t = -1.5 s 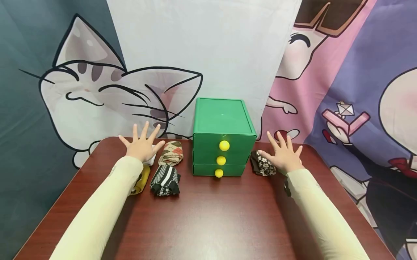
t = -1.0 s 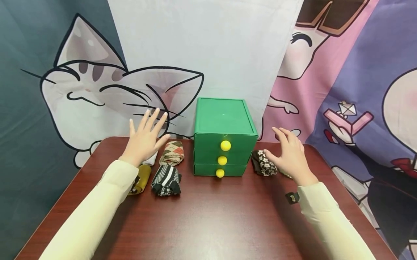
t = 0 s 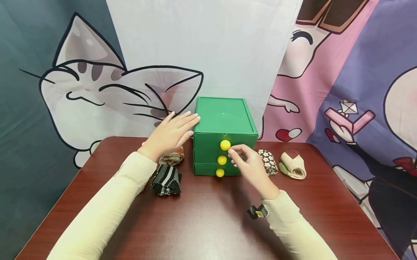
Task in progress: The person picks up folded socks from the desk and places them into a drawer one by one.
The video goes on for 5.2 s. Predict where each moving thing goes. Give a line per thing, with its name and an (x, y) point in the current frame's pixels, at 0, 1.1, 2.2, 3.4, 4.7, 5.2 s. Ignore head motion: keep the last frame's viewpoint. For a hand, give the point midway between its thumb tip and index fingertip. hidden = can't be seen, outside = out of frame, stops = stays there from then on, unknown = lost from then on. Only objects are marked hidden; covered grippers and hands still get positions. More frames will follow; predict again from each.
green drawer with yellow knob: (225, 142) (226, 146) (228, 175) (231, 182) stops
right hand: (229, 152) (223, 152) (225, 188) (258, 184) (272, 156) (268, 162)

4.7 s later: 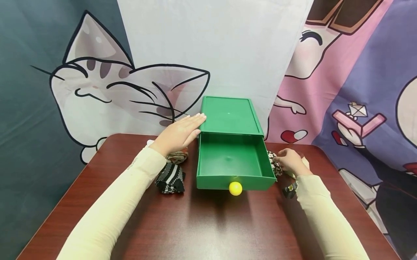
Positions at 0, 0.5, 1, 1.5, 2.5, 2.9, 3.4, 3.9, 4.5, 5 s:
dark floral folded socks: (274, 164) (275, 164) (272, 161) (273, 160) (281, 152) (291, 143) (294, 135) (280, 130) (255, 134) (233, 143)
right hand: (277, 157) (273, 163) (268, 164) (272, 159) (285, 149) (298, 138) (300, 132) (287, 127) (261, 130) (238, 139)

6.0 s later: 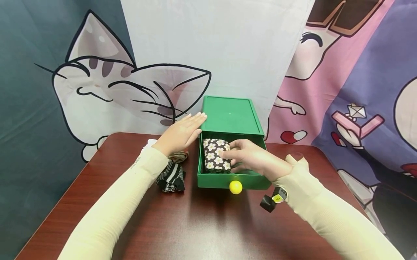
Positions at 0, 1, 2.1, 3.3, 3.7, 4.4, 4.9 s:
cream and maroon folded socks: (298, 161) (298, 161) (298, 161) (298, 161) (288, 161) (287, 163) (284, 163)
right hand: (224, 152) (229, 149) (283, 135) (304, 160) (300, 168) (296, 169) (293, 168)

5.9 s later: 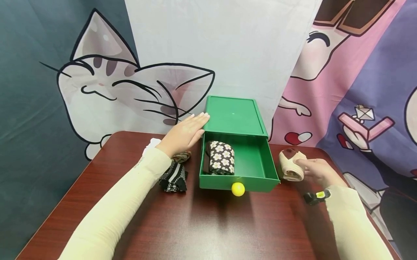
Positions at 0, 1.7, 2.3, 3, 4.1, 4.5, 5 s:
cream and maroon folded socks: (292, 165) (289, 137) (265, 143) (249, 154) (252, 156) stops
right hand: (296, 164) (298, 135) (270, 139) (252, 152) (268, 143) (260, 167) (248, 192)

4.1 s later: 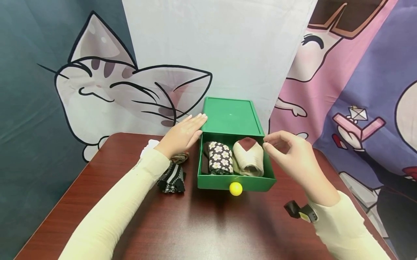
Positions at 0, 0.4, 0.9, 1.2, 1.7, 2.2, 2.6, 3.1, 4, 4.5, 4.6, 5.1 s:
green drawer with yellow knob: (236, 183) (236, 183) (236, 183) (236, 183) (236, 182) (236, 171) (234, 158) (233, 148) (232, 142) stops
right hand: (264, 144) (257, 166) (245, 191) (237, 196) (233, 197) (233, 183) (232, 171) (230, 157) (229, 150) (232, 151) (237, 150) (262, 138)

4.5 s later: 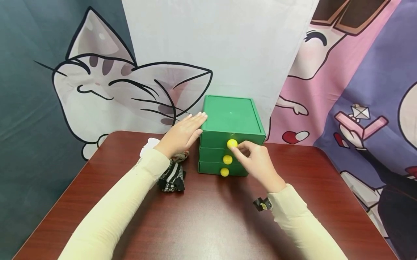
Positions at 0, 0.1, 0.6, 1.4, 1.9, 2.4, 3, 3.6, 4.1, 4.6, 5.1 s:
green drawer with yellow knob: (227, 157) (227, 157) (227, 157) (227, 157) (227, 157) (227, 157) (231, 157) (231, 158) (232, 168) (231, 182) (232, 194)
left hand: (204, 124) (203, 124) (203, 124) (205, 126) (200, 140) (215, 160) (225, 161) (229, 163) (230, 173) (230, 188) (230, 201)
right hand: (233, 150) (238, 149) (263, 137) (259, 131) stops

